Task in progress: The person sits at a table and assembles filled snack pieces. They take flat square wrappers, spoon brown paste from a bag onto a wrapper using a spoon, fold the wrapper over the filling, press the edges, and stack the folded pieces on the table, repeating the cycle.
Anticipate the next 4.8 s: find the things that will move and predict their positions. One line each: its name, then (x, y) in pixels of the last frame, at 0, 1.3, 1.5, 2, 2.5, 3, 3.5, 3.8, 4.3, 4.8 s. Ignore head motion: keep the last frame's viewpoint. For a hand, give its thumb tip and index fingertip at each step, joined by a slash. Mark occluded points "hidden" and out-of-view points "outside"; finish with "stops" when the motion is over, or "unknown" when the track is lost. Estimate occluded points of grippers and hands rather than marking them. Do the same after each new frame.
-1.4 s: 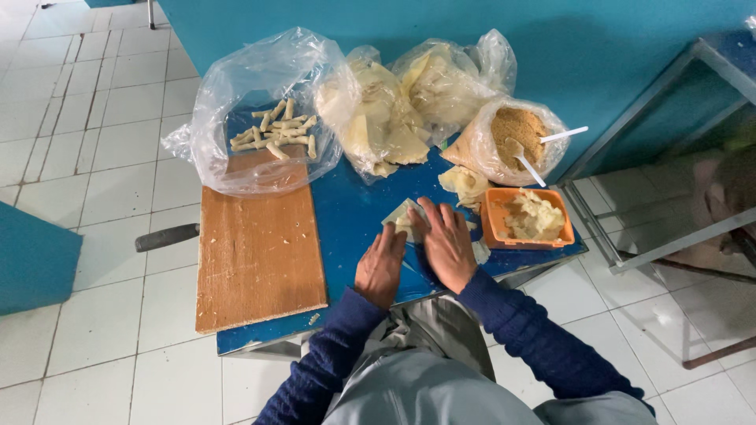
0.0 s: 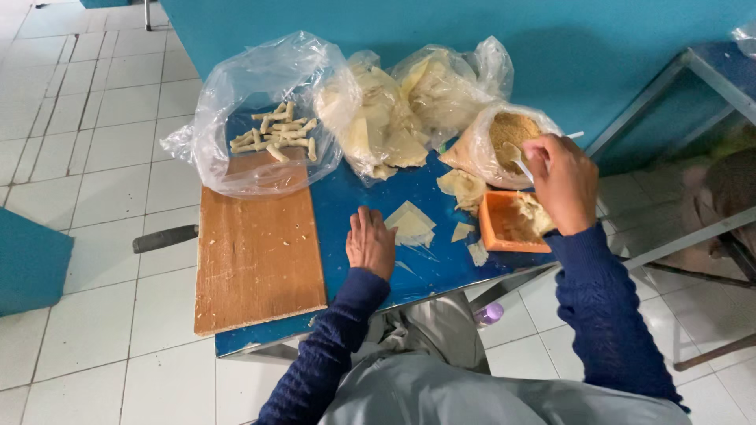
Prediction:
white plastic spoon: (522, 168) (512, 172) (458, 212) (422, 270) (430, 254) (516, 164) stops
thin pale pastry wrapper: (410, 224) (406, 256) (395, 261) stops
left hand: (395, 231)/(379, 217) (392, 247)/(385, 237) (375, 270)/(368, 255) (380, 279)/(374, 258) (386, 275)/(381, 250) (396, 285)/(389, 258) (393, 278)/(387, 261) (392, 277)/(390, 268) stops
right hand: (528, 151)/(527, 145) (530, 182)/(522, 172) (483, 226)/(472, 213) (441, 282)/(428, 268) (465, 272)/(450, 254) (503, 182)/(500, 168) (426, 290)/(425, 277) (411, 286)/(412, 265) (408, 266)/(404, 261) (404, 273)/(403, 265)

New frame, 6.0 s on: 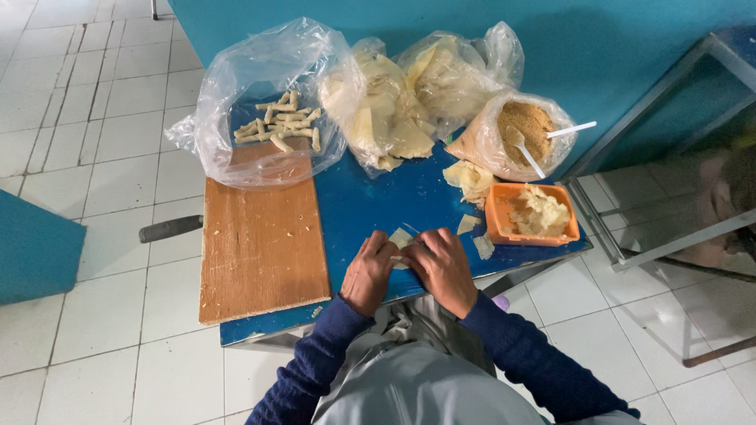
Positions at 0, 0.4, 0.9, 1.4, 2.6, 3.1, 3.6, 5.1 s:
white plastic spoon: (528, 156) (528, 156) (528, 156) (528, 156) (520, 167) (510, 172) (417, 250) (524, 157)
left hand: (393, 261)/(396, 251) (394, 271)/(390, 248) (403, 286)/(402, 260) (404, 287)/(411, 263) (383, 262)/(380, 254) (377, 258)/(372, 243) (378, 255)/(370, 241) (385, 257)/(386, 243)
right hand: (406, 257)/(405, 250) (419, 268)/(403, 243) (402, 244)/(388, 214) (391, 130)/(382, 98) (537, 176)/(532, 168) (533, 190)/(525, 178) (442, 256)/(431, 247) (463, 233)/(453, 225)

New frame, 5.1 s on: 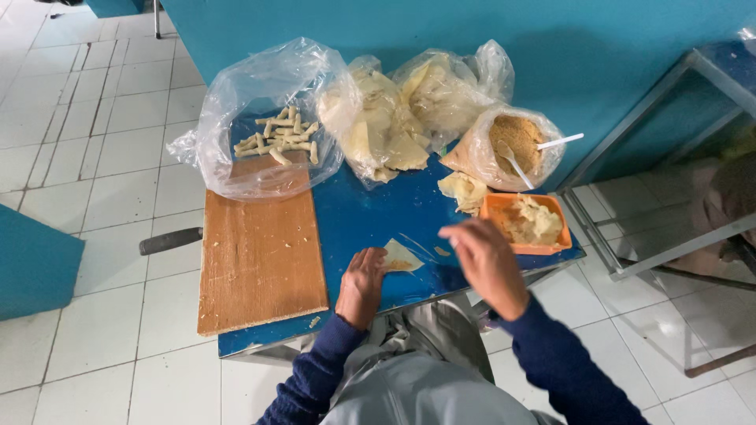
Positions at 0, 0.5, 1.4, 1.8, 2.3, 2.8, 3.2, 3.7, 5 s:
thin pale pastry wrapper: (399, 257) (395, 258) (393, 256) (393, 251) (392, 251) (390, 250) (389, 243) (384, 237) hidden
left hand: (382, 268)/(384, 253) (383, 268)/(387, 258) (389, 270)/(391, 260) (386, 260)/(387, 257) (383, 259)/(386, 252) (387, 264)/(387, 249) (385, 251)/(385, 239) (370, 257)/(375, 233) (379, 260)/(373, 251)
right hand: (459, 243)/(449, 235) (407, 277)/(407, 258) (399, 267)/(396, 258) (396, 262)/(398, 257) (396, 261)/(397, 252) (408, 257)/(399, 247) (415, 257)/(399, 239) (401, 243)/(390, 226) (403, 147)/(394, 124)

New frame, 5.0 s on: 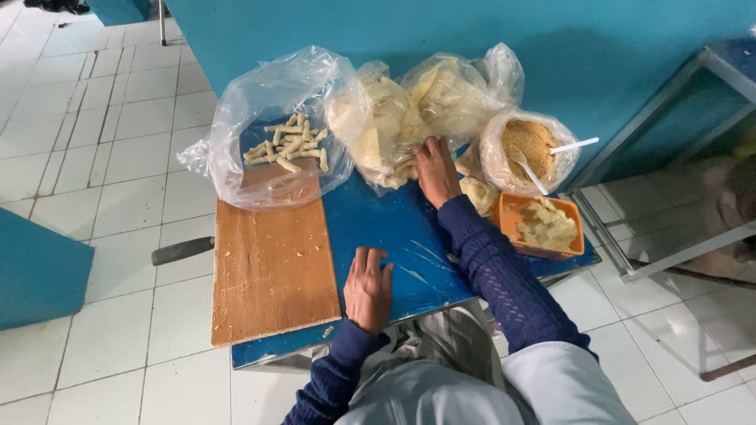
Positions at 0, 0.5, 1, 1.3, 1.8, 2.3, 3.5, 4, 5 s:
stack of pale yellow wrappers: (408, 168) (408, 230) (387, 248) (390, 260) (386, 264) (386, 263) (387, 258) (391, 258) (393, 267)
thin pale pastry wrapper: hidden hidden hidden (392, 249) (419, 224) (412, 223) stops
left hand: (389, 266)/(383, 257) (394, 252)/(386, 224) (374, 259)/(386, 245) (392, 260)/(387, 247) (384, 263)/(380, 254) (386, 261)/(378, 253) (377, 261)/(380, 246) (398, 261)/(395, 246) (396, 265)/(393, 254)
right hand: (412, 152)/(403, 129) (418, 220)/(405, 205) (399, 256)/(400, 248) (404, 255)/(403, 252) (429, 220)/(425, 222) (425, 241)/(414, 229) (423, 244)/(419, 232) (409, 257)/(408, 251) (413, 255)/(411, 259)

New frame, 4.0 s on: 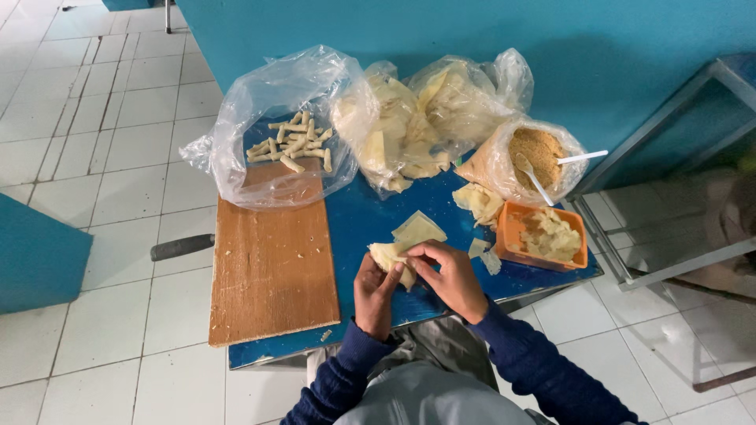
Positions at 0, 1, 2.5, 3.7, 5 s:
left hand: (399, 264)/(395, 249) (396, 267)/(394, 256) (387, 270)/(385, 258) (389, 270)/(388, 255) (417, 282)/(398, 261)

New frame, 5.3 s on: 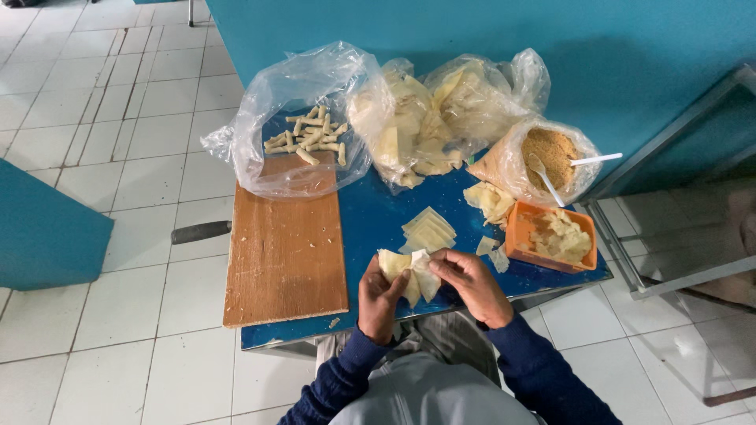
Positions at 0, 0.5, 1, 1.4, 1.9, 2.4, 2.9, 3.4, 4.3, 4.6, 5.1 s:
stack of pale yellow wrappers: (398, 273) (381, 271) (385, 271) (400, 270) (416, 274) (419, 278) (412, 268) (406, 265) (385, 266) (388, 265) (404, 267)
thin pale pastry wrapper: (426, 272) (431, 232) (426, 242) (425, 242) (425, 242) (425, 242) (425, 242) (425, 242) hidden hidden hidden
torn pale pastry wrapper: hidden hidden hidden hidden (441, 267) (448, 266) (455, 265) (498, 263) stops
left hand: (407, 271)/(403, 255) (379, 270)/(375, 251) (387, 268)/(381, 253) (399, 268)/(401, 254) (412, 271)/(415, 255) (408, 282)/(413, 256) (403, 267)/(407, 255) (409, 269)/(407, 260) (381, 269)/(380, 264) (379, 267)/(379, 263) (397, 270)/(402, 270)
right hand: (433, 265)/(425, 268) (456, 234)/(452, 225) (435, 270)/(423, 251) (413, 273)/(411, 257) (453, 261)/(442, 257) (500, 250)/(488, 226) (466, 260)/(467, 252) (421, 277)/(424, 260) (437, 265)/(427, 249) (427, 272)/(422, 257) (417, 276)/(421, 271)

